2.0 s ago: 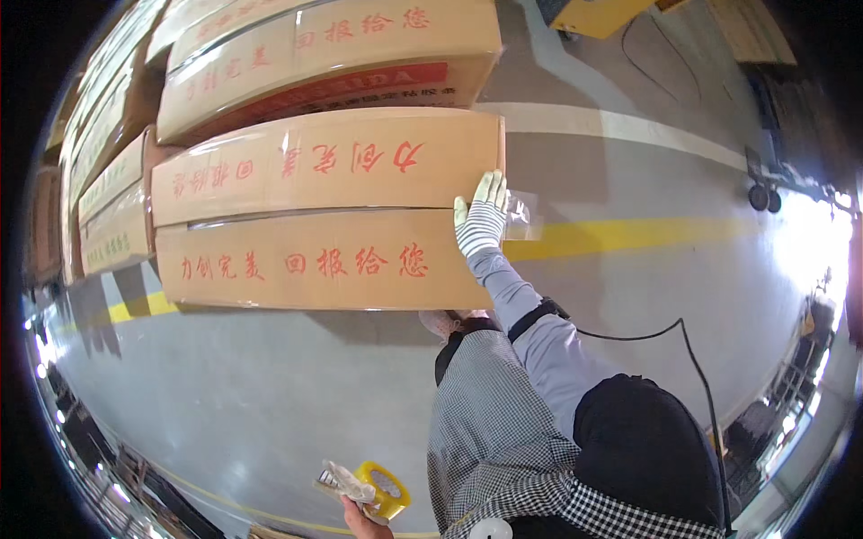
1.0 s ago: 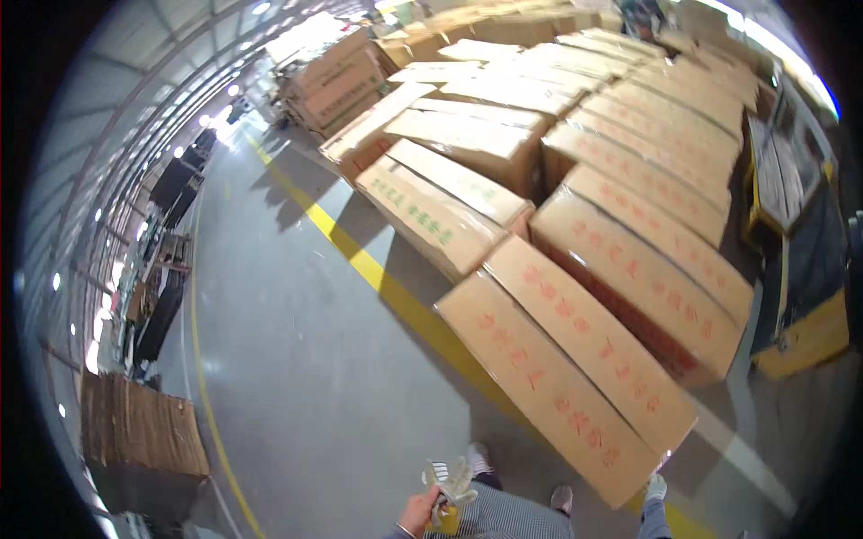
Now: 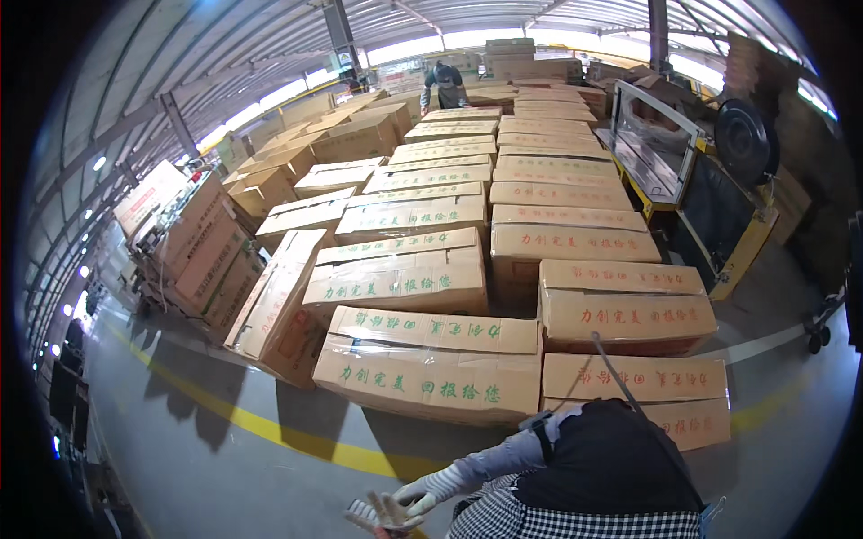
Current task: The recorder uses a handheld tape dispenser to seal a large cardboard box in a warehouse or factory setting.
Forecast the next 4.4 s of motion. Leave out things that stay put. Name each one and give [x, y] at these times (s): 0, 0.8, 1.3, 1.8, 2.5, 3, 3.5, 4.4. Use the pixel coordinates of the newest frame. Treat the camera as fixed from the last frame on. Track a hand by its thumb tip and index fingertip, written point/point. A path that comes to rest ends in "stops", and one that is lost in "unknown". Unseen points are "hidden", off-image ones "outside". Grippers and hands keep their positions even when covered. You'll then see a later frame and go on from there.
yellow tape roll: hidden hidden [292, 408] [238, 408] [189, 347] [163, 368] [173, 319] [206, 326]
striped white work glove: [382, 513] [325, 419] [292, 379] [222, 383] [207, 313] [176, 332] [186, 301] [204, 333]
left hand: [385, 508]/[407, 513] [310, 421]/[320, 435] [282, 384]/[293, 401] [227, 390]/[238, 400] [189, 351]/[188, 347] [163, 367]/[164, 367] [169, 319]/[172, 319] [201, 329]/[204, 331]
right hand: [411, 515]/[393, 506] [368, 409]/[382, 397] [330, 352]/[335, 351] [219, 385]/[224, 384] [209, 314]/[211, 311] [178, 329]/[180, 330] [190, 296]/[188, 300] [162, 327]/[158, 321]

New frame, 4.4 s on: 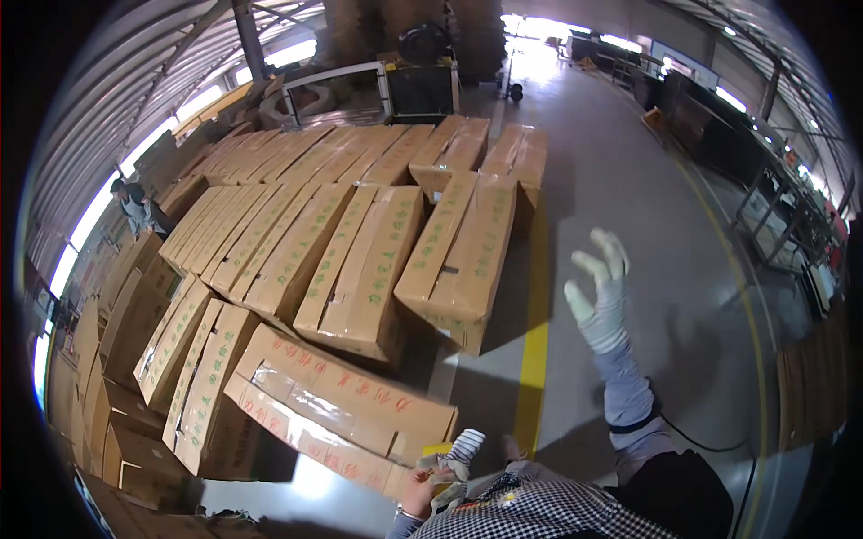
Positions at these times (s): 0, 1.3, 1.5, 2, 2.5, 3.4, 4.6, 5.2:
yellow tape roll: [437, 458] [406, 259] [407, 267] [433, 252] [429, 254] [426, 261] stops
striped white work glove: [456, 455] [421, 254] [418, 257] [440, 242] [434, 242] stops
left hand: [445, 472]/[446, 464] [417, 257]/[418, 260] [415, 263]/[414, 265] [440, 247]/[437, 251] [435, 249]/[432, 252] stops
right hand: [583, 274]/[585, 259] [385, 95]/[387, 92] [382, 79]/[384, 79] [401, 45]/[402, 47] [392, 32]/[391, 36] [390, 19]/[384, 22] [407, 2]/[401, 5] [369, 4]/[359, 7]

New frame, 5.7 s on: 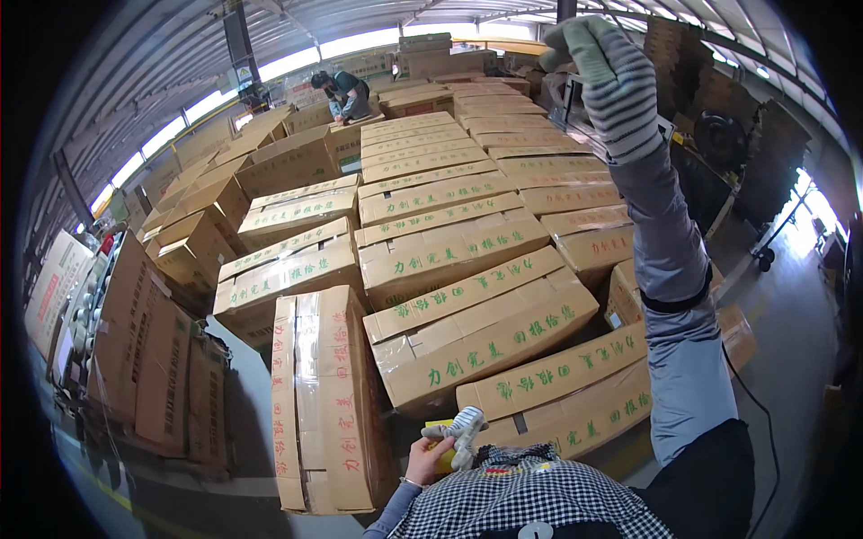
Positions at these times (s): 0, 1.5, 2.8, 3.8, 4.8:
yellow tape roll: [441, 442] [412, 435] [445, 441] [441, 517] [358, 484]
striped white work glove: [461, 433] [437, 431] [474, 440] [469, 508] [387, 480]
left hand: [450, 441]/[450, 438] [422, 435]/[425, 435] [461, 444]/[458, 445] [461, 520]/[456, 515] [379, 491]/[381, 487]
right hand: [573, 34]/[550, 40] [514, 164]/[506, 166] [549, 432]/[552, 427] [520, 536]/[513, 536] [277, 150]/[272, 154]

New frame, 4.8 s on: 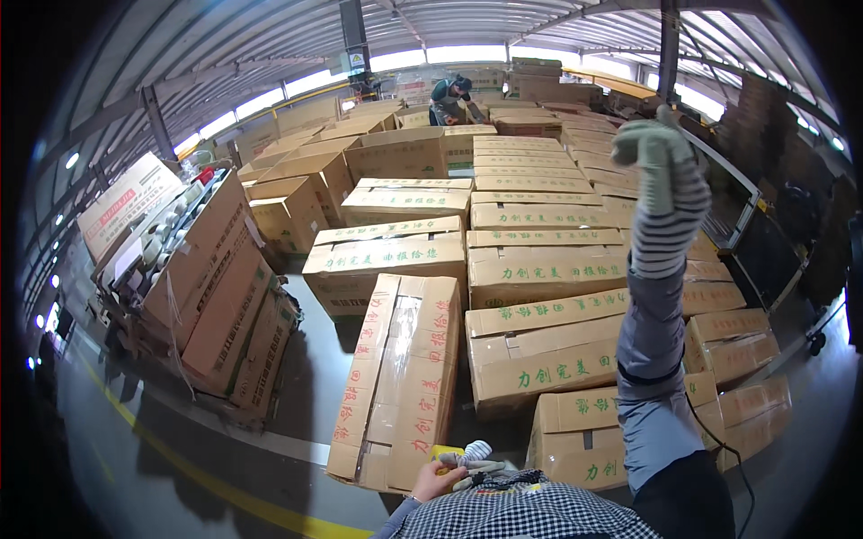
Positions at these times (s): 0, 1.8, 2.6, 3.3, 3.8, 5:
yellow tape roll: [448, 458] [190, 465] [213, 403] [434, 385] [345, 307] [345, 307]
striped white work glove: [472, 461] [245, 423] hidden hidden [292, 274] [291, 263]
left hand: [463, 469]/[461, 468] [206, 466]/[208, 465] [212, 404]/[220, 402] [286, 329]/[292, 330] [287, 274]/[293, 273] [283, 274]/[285, 274]
right hand: [643, 141]/[628, 139] [259, 430]/[260, 425] [225, 430]/[236, 420] [427, 386]/[432, 390] [305, 254]/[302, 259] [289, 259]/[290, 260]

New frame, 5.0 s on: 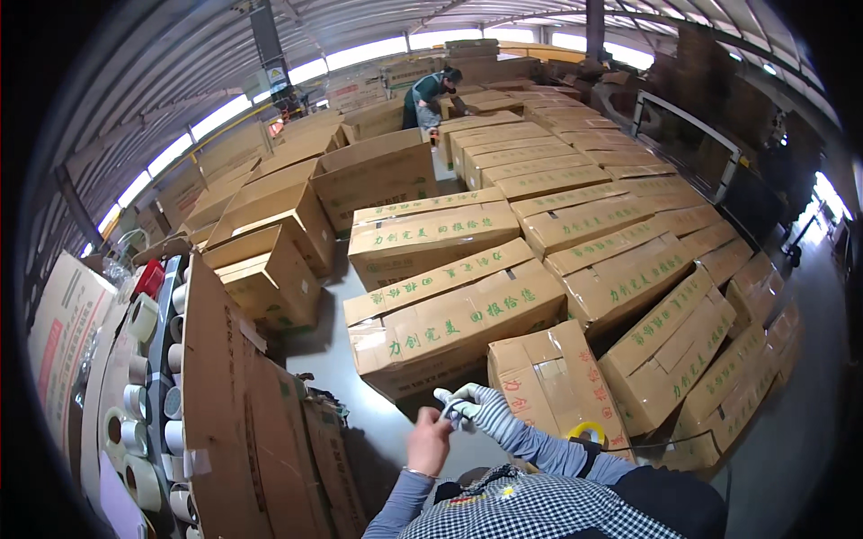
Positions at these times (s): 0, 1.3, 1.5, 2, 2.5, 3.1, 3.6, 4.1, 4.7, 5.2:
yellow tape roll: [588, 437] [588, 437] [588, 437] [588, 437] [588, 437] [588, 437] [588, 437] [588, 437] [588, 437] [579, 420]
striped white work glove: [454, 408] [442, 381] [436, 384] hidden hidden hidden hidden hidden hidden hidden
red tape dispenser: [148, 280] [148, 280] [148, 280] [148, 280] [148, 280] [148, 280] [155, 286] [294, 305] [592, 499] [581, 463]
left hand: [445, 430]/[449, 428] [431, 354]/[467, 341] [430, 356]/[448, 334] [478, 426]/[468, 410] [454, 452]/[449, 449] [345, 468]/[345, 465] [290, 449]/[297, 446] [305, 326]/[284, 316] [568, 446]/[575, 438] [593, 403]/[588, 413]
right hand: [454, 406]/[452, 405] [439, 438]/[434, 432] [442, 445]/[437, 437] [459, 481]/[455, 476] [548, 417]/[549, 410] [173, 273]/[167, 268] [160, 269]/[155, 266] [299, 308]/[304, 297] [585, 493]/[597, 488] [574, 473]/[588, 452]

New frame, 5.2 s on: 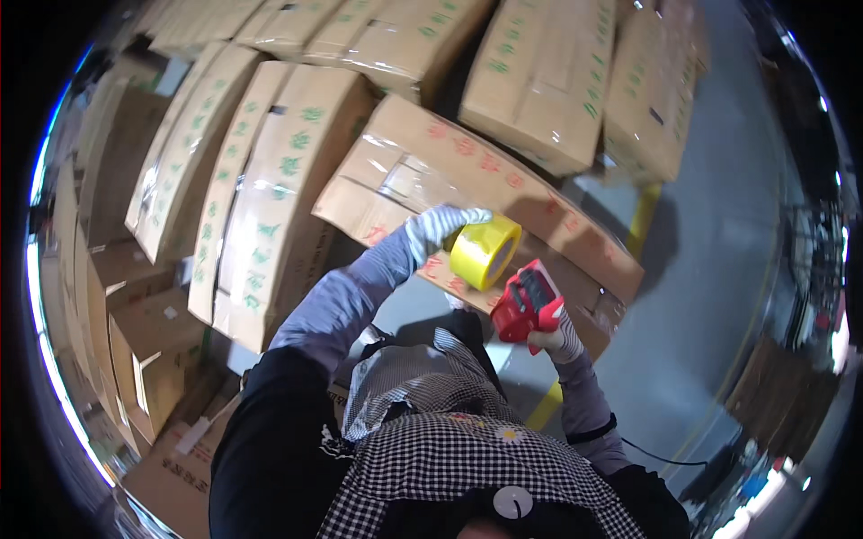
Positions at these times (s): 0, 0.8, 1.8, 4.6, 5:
yellow tape roll: [485, 251] [151, 416] [96, 324] hidden hidden
red tape dispenser: [527, 305] [200, 407] [100, 283] [89, 130] [146, 66]
left hand: [489, 219]/[492, 226] [146, 392]/[141, 380] [97, 310]/[99, 297] [68, 195]/[71, 191] [107, 217]/[112, 212]
right hand: [529, 344]/[528, 289] [213, 440]/[172, 414] [103, 310]/[84, 283] [81, 144]/[89, 129] [138, 78]/[150, 63]

